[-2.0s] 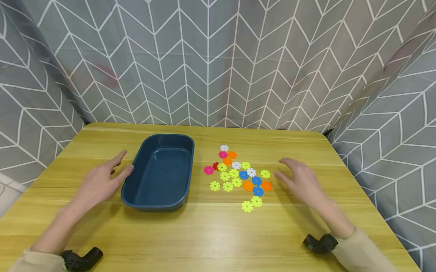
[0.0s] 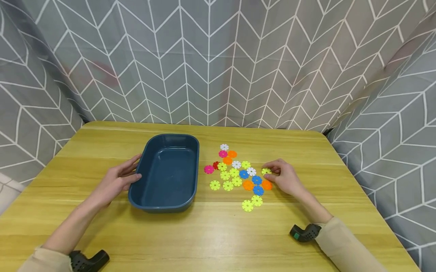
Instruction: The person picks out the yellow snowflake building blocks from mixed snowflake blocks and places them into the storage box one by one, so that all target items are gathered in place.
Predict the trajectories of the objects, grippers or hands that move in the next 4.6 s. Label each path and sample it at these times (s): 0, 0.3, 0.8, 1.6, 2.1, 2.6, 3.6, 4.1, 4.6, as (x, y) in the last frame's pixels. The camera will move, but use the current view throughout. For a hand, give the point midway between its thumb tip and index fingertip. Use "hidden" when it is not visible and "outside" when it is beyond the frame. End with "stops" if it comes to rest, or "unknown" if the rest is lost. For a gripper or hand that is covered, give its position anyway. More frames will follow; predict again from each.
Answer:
yellow snowflake block: (266, 172) (265, 172) (240, 165) (202, 154) (181, 145) (169, 144) (164, 155) stops
right hand: (264, 173) (263, 171) (240, 162) (201, 150) (180, 142) (168, 142) (164, 152) (166, 151) (168, 149)

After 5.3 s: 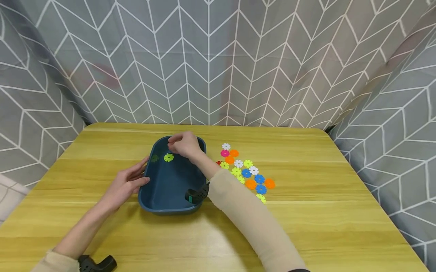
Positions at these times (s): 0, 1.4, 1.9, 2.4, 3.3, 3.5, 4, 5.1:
right hand: (166, 144) (220, 146) (243, 152) (254, 156) (248, 162) stops

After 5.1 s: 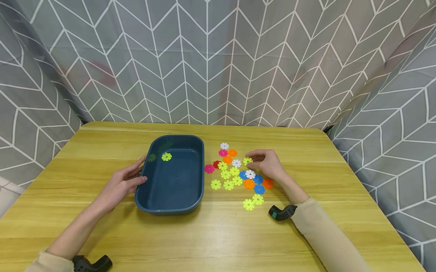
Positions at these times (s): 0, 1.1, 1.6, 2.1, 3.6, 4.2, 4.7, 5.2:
yellow snowflake block: (247, 161) (246, 159) (239, 160) (233, 158) (195, 151) (178, 145) (163, 145) (162, 148)
right hand: (246, 161) (246, 159) (239, 158) (232, 157) (194, 149) (178, 142) (163, 143) (161, 146)

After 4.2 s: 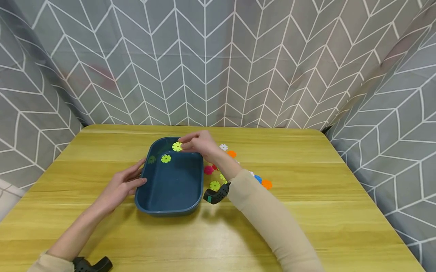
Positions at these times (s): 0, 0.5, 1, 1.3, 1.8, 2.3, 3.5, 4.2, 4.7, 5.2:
yellow snowflake block: (177, 147) (163, 147) (161, 149) (161, 156) (162, 165) stops
right hand: (178, 144) (163, 144) (160, 148) (161, 154) (161, 161) (162, 163) (160, 153) (174, 146) (202, 151) (224, 159)

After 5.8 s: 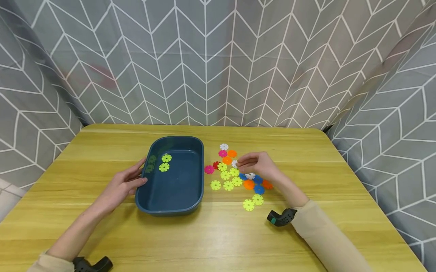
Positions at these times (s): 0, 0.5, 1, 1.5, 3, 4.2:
yellow snowflake block: (234, 172) (234, 172) (233, 171) (232, 171) (236, 168) (216, 163)
right hand: (237, 167) (234, 171) (232, 171) (231, 171) (233, 168) (215, 161)

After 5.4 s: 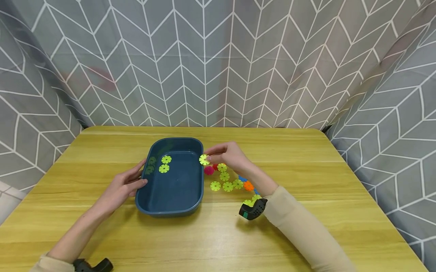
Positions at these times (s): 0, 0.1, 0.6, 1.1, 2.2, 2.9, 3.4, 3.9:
yellow snowflake block: (204, 159) (203, 159) (193, 157) (179, 154) (160, 154) (159, 165) (159, 176) (160, 177)
right hand: (203, 157) (202, 156) (192, 155) (177, 150) (158, 152) (156, 161) (155, 171) (156, 170)

